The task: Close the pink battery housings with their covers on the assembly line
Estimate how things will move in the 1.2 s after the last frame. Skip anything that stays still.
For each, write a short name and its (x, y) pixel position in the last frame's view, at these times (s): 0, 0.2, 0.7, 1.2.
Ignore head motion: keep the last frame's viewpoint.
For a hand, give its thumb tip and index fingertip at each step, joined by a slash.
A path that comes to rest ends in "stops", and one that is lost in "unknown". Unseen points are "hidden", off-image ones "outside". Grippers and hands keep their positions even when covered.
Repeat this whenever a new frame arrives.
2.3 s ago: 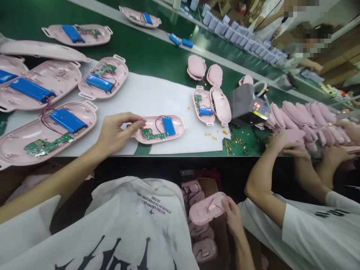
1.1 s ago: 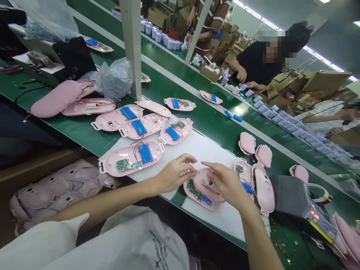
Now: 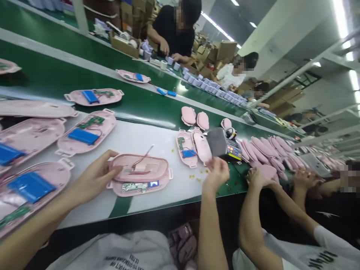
pink oval cover with wire: (139, 167) (139, 163) (134, 161) (122, 163)
left hand: (125, 166)/(120, 162) (127, 163)/(120, 159) (122, 164)/(126, 158) (115, 166)/(124, 158)

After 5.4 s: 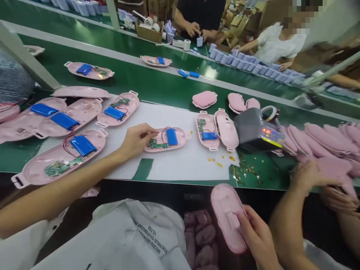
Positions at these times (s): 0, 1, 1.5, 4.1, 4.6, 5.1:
pink housing base with battery and circuit board: (164, 140) (145, 154) stops
pink oval cover with wire: (229, 218) (144, 136) (146, 137) stops
left hand: (157, 134)/(158, 135) (137, 139)/(134, 129) (141, 135)/(140, 135) (137, 135)/(141, 129) stops
right hand: (232, 206)/(230, 204) (143, 126)/(154, 112) (144, 131)/(141, 126) unknown

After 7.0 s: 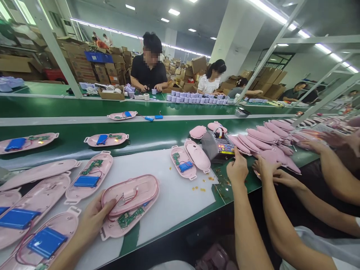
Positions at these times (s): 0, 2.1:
right hand: (234, 163)/(233, 151) (221, 165)/(222, 169)

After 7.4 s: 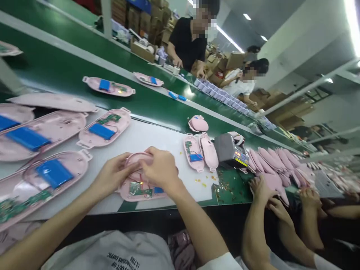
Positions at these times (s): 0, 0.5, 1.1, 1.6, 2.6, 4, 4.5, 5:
pink housing base with battery and circuit board: (142, 189) (142, 189) (142, 189) (142, 189) (140, 195) (187, 126) stops
pink oval cover with wire: (145, 165) (149, 167) (153, 168) (144, 164) (140, 181) (187, 121) stops
pink housing base with battery and circuit board: (109, 87) (109, 87) (109, 87) (109, 87) (109, 87) (135, 111) (147, 175) (143, 181)
left hand: (143, 163)/(139, 162) (142, 162)/(140, 160) (139, 165)/(141, 159) (138, 169)/(142, 160) (127, 192)/(143, 178) (148, 106)/(139, 102) (104, 180)/(108, 181) (118, 192)/(133, 182)
right hand: (139, 160)/(140, 156) (243, 164)/(229, 168) (180, 161)/(178, 165) (138, 163)/(141, 167) (147, 189)/(138, 189) unknown

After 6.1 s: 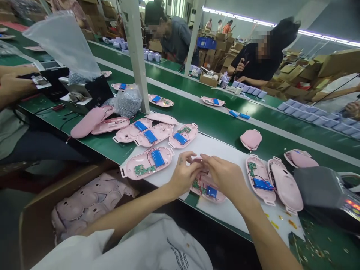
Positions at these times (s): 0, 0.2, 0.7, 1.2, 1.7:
left hand: (200, 168)/(202, 169) (203, 169)/(196, 159) (197, 167)/(197, 164) stops
right hand: (210, 167)/(200, 159) (210, 164)/(203, 160) (201, 165)/(199, 161) outside/(358, 238) (350, 227)/(348, 233)

